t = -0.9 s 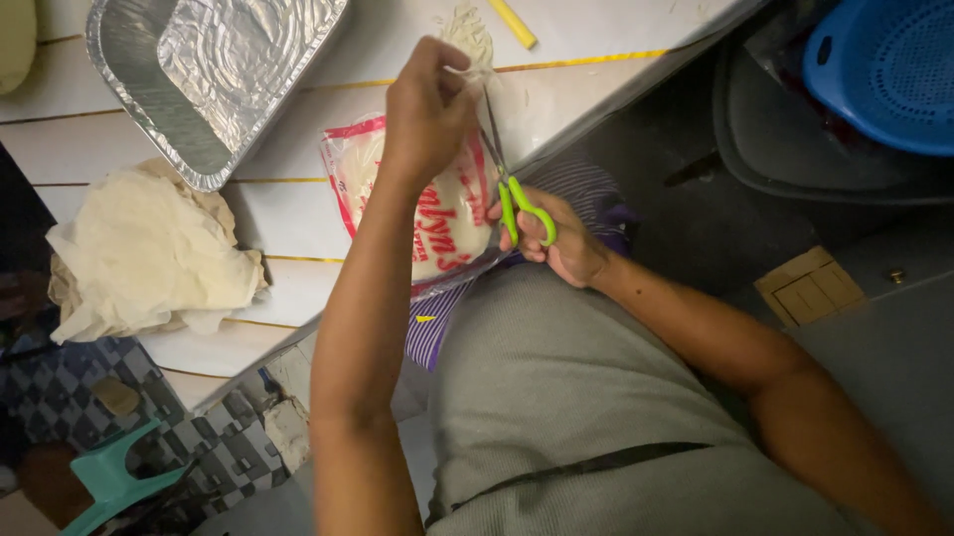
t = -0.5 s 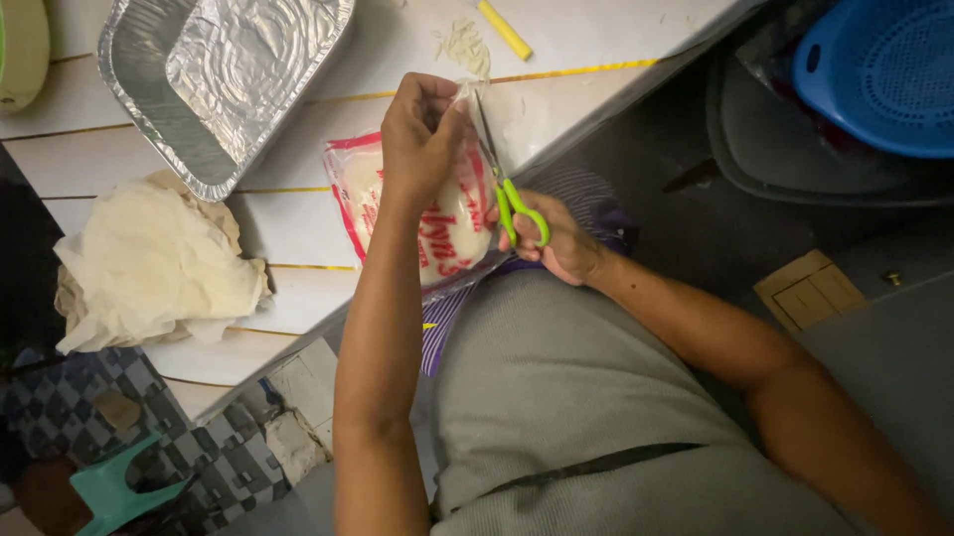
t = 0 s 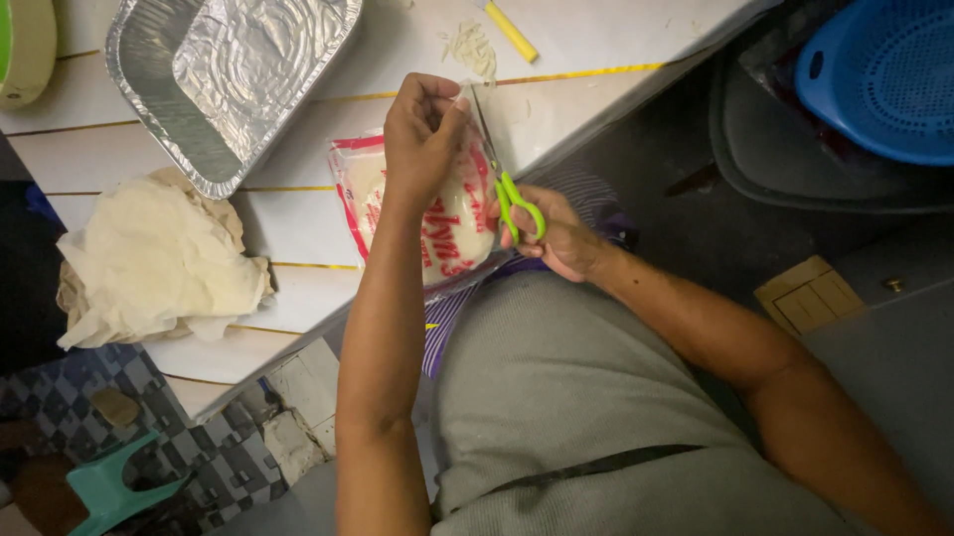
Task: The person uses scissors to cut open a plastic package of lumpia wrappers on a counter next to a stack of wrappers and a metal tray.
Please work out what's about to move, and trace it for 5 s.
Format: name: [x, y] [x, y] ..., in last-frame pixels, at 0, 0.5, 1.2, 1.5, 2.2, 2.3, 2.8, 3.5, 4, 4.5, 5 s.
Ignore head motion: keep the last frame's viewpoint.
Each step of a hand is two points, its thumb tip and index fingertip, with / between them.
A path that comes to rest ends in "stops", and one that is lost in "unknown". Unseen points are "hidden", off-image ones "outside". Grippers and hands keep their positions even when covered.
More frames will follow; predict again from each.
green-handled scissors: [499, 173] [498, 168] [498, 162] [496, 160] [492, 157] [491, 157] [500, 159] [488, 148] [482, 143] [477, 136] [469, 128]
left hand: [460, 102]/[455, 97] [459, 100]/[447, 95] [460, 103]/[446, 99] [456, 102]/[444, 97] [449, 110]/[434, 100] [449, 109]/[435, 100] [453, 114]/[437, 100] [450, 122]/[436, 105] [453, 128]/[433, 106] [458, 121]/[436, 106] [450, 122]/[431, 106]
right hand: [510, 213]/[493, 217] [507, 200]/[498, 206] [503, 193]/[499, 198] [505, 195]/[496, 199] [500, 193]/[499, 198] [499, 194]/[497, 200] [517, 191]/[495, 201] [494, 179]/[498, 188] [489, 176]/[496, 185] [478, 162]/[487, 178] [469, 151]/[480, 175]

